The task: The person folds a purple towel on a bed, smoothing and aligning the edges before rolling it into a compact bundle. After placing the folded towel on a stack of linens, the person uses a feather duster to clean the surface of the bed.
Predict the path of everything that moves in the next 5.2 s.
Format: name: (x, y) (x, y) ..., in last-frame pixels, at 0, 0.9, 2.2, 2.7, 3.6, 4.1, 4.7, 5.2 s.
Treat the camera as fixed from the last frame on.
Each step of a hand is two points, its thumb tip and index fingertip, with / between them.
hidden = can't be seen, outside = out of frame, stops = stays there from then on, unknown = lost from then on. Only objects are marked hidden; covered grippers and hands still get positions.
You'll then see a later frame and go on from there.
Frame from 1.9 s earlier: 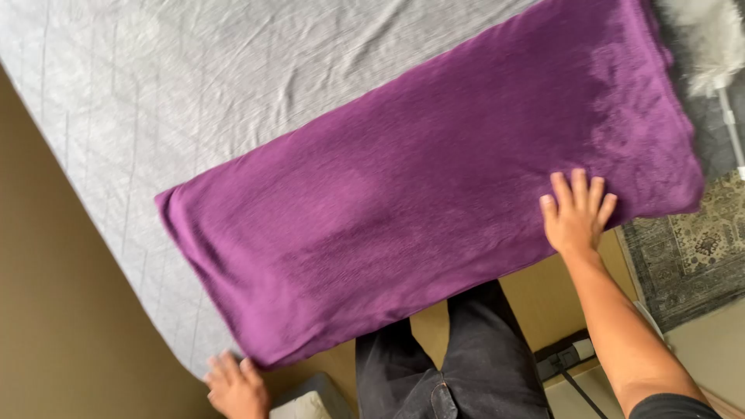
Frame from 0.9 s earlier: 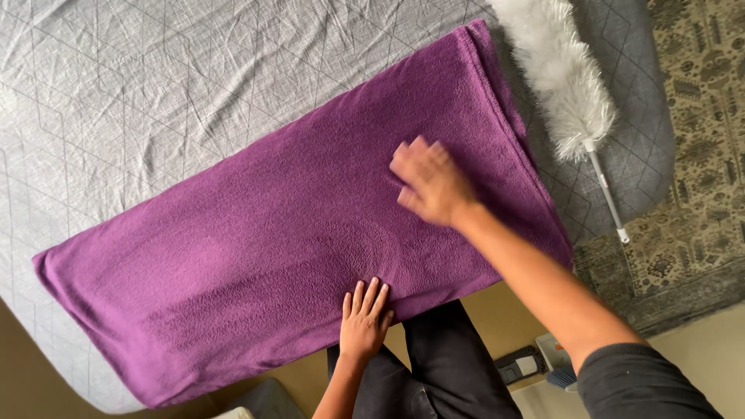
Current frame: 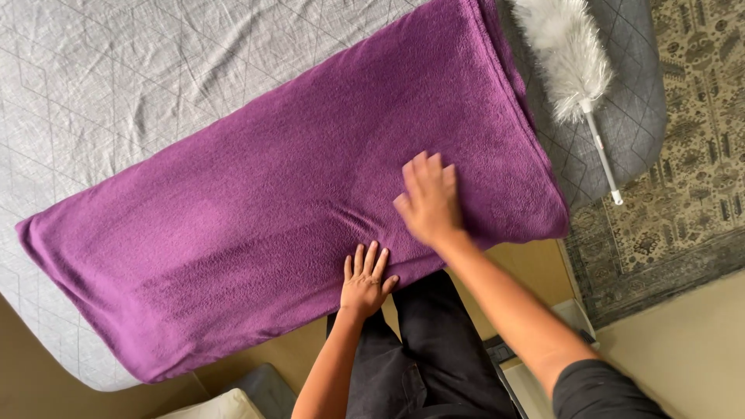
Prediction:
left hand: (396, 277)/(384, 248) (233, 332)/(212, 310) (160, 352)/(133, 340) (65, 351)/(36, 338) (144, 312)/(125, 297) (148, 309)/(132, 292) (114, 356)/(90, 340) (210, 370)/(199, 341)
right hand: (397, 198)/(408, 163) (269, 298)/(268, 270) (288, 245)/(310, 225) (176, 251)/(188, 228) (217, 225)/(223, 192) (196, 164)/(209, 138) (209, 290)/(224, 269) (331, 407)/(343, 388)

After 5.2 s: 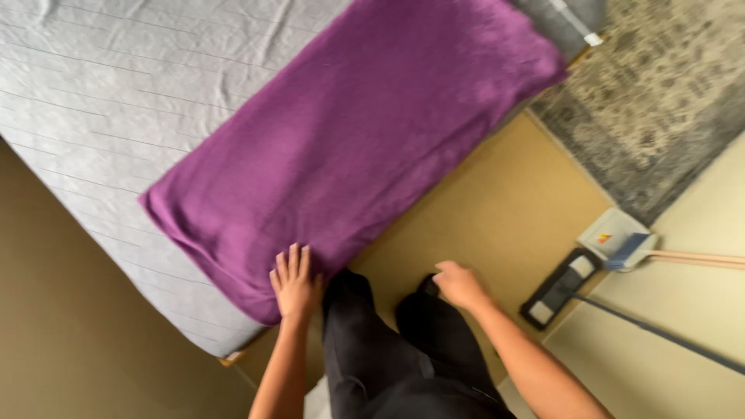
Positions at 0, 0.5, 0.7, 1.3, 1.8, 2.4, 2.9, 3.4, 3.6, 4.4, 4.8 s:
purple towel: (355, 140) (355, 140) (355, 140) (355, 140) (353, 138) (364, 115) (368, 105) (376, 115) (377, 121) (355, 106) (355, 132)
left hand: (320, 276)/(305, 246) (393, 273)/(371, 251) (404, 239)/(387, 207) (456, 162)/(448, 135) (464, 157)/(462, 151) (467, 20)/(453, 8) outside outside outside outside (535, 78)/(531, 57)
right hand: (437, 276)/(440, 265) (530, 256)/(530, 249) (503, 240)/(502, 230) (511, 127)/(514, 108) (538, 59)/(548, 61) (557, 54)/(563, 56) (527, 28)/(536, 19) (522, 50)/(533, 53) (526, 54)/(537, 53) (532, 39)/(537, 30) (537, 64)/(538, 48)

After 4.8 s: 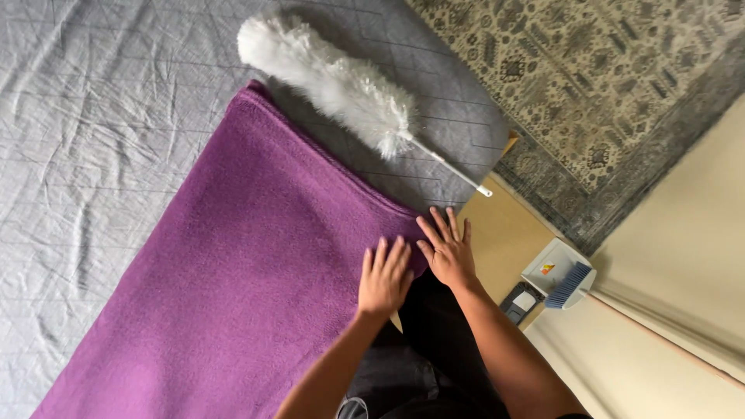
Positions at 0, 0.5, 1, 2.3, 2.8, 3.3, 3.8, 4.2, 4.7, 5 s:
purple towel: (215, 297) (215, 297) (215, 297) (215, 297) (215, 297) (215, 297) (215, 297) (223, 315) (226, 318) (231, 306)
left hand: (412, 274)/(407, 245) (394, 301)/(370, 279) (334, 384)/(296, 373) (289, 379)/(259, 382) outside outside (313, 385)/(302, 373) (385, 325)/(348, 284) (350, 262)/(323, 246) (293, 188)/(294, 149)
right hand: (419, 242)/(421, 216) (406, 300)/(395, 278) (517, 280)/(524, 260) (329, 358)/(312, 337) (362, 340)/(367, 324) (338, 390)/(327, 367) (419, 314)/(425, 289) (396, 234)/(413, 200) (395, 267)/(388, 252) (403, 263)/(414, 240)

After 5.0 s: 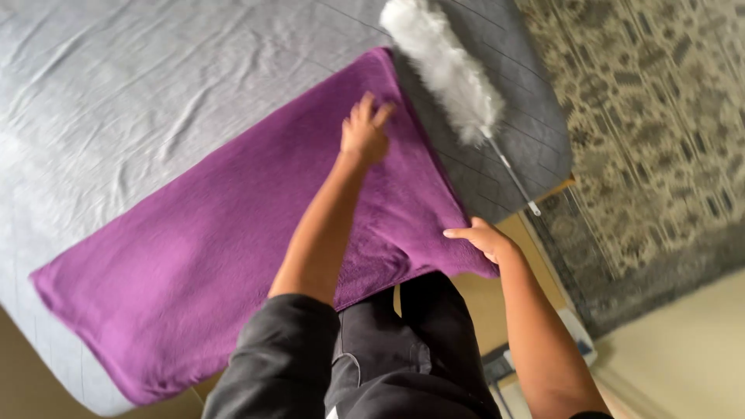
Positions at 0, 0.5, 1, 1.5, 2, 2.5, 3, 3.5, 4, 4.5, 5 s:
purple towel: (268, 227) (285, 217) (255, 230) (232, 247) (229, 289) (196, 284) (184, 287) (193, 273) (157, 291) (157, 297) (166, 294)
left hand: (376, 135)/(392, 102) (392, 84)/(378, 57) (319, 89)/(310, 67) (239, 138)/(241, 132) (202, 262)/(216, 242) (72, 215)/(82, 199) (36, 262)/(28, 247) (56, 306)/(63, 303) (121, 370)/(104, 377) (118, 400)/(101, 399) (20, 316)/(36, 306)
right hand: (445, 233)/(457, 224) (452, 242)/(462, 227) (429, 280)/(442, 260) (401, 317)/(405, 292) (385, 357)/(392, 349) (216, 410)/(214, 410) outside (181, 372)/(194, 362) (246, 317)/(276, 308) (264, 320)/(292, 311) (171, 386)/(162, 355)

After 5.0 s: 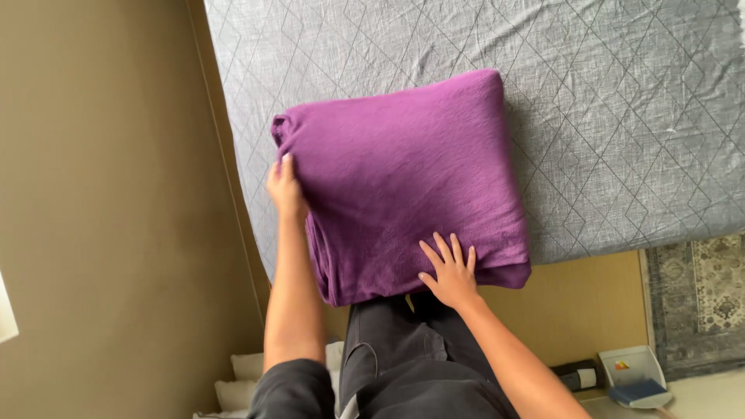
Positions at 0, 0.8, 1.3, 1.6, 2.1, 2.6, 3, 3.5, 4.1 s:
left hand: (289, 155)/(294, 152) (303, 245)/(299, 243) (334, 282)/(331, 279) (315, 291)/(308, 286) (311, 127)/(294, 131) (300, 122)/(280, 125) (309, 182)/(296, 189) (345, 261)/(322, 286) (347, 273)/(336, 273)
right hand: (422, 276)/(423, 242) (371, 322)/(381, 304) (386, 280)/(388, 281) (372, 297)/(371, 312) (379, 285)/(377, 287) (342, 297)/(341, 299) (391, 306)/(393, 303) (503, 241)/(525, 235) (499, 235)/(525, 225)

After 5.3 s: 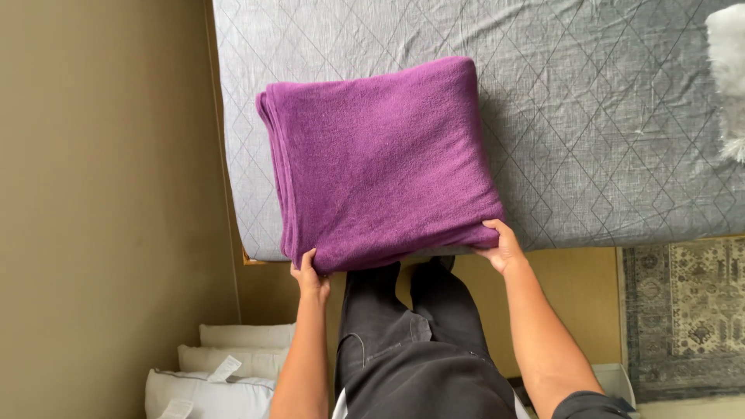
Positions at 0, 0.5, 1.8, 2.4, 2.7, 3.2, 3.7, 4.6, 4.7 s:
purple towel: (378, 165) (381, 161) (514, 187) (594, 85) (508, 128) (484, 156) (488, 153) (474, 160) (480, 163)
left hand: (311, 247)/(297, 246) (316, 241)/(330, 249) (399, 189)/(412, 163) (448, 93)/(480, 49) (404, 183)/(423, 158) (392, 186)/(372, 193) (398, 187)/(392, 180) (377, 196)/(352, 189) (382, 163)/(355, 143)
right hand: (487, 218)/(480, 211) (485, 214)/(478, 214) (686, 265)/(654, 232) outside (636, 214)/(610, 197) (588, 224)/(568, 221) (601, 212)/(587, 206) (575, 232)/(588, 222) (591, 207)/(609, 188)

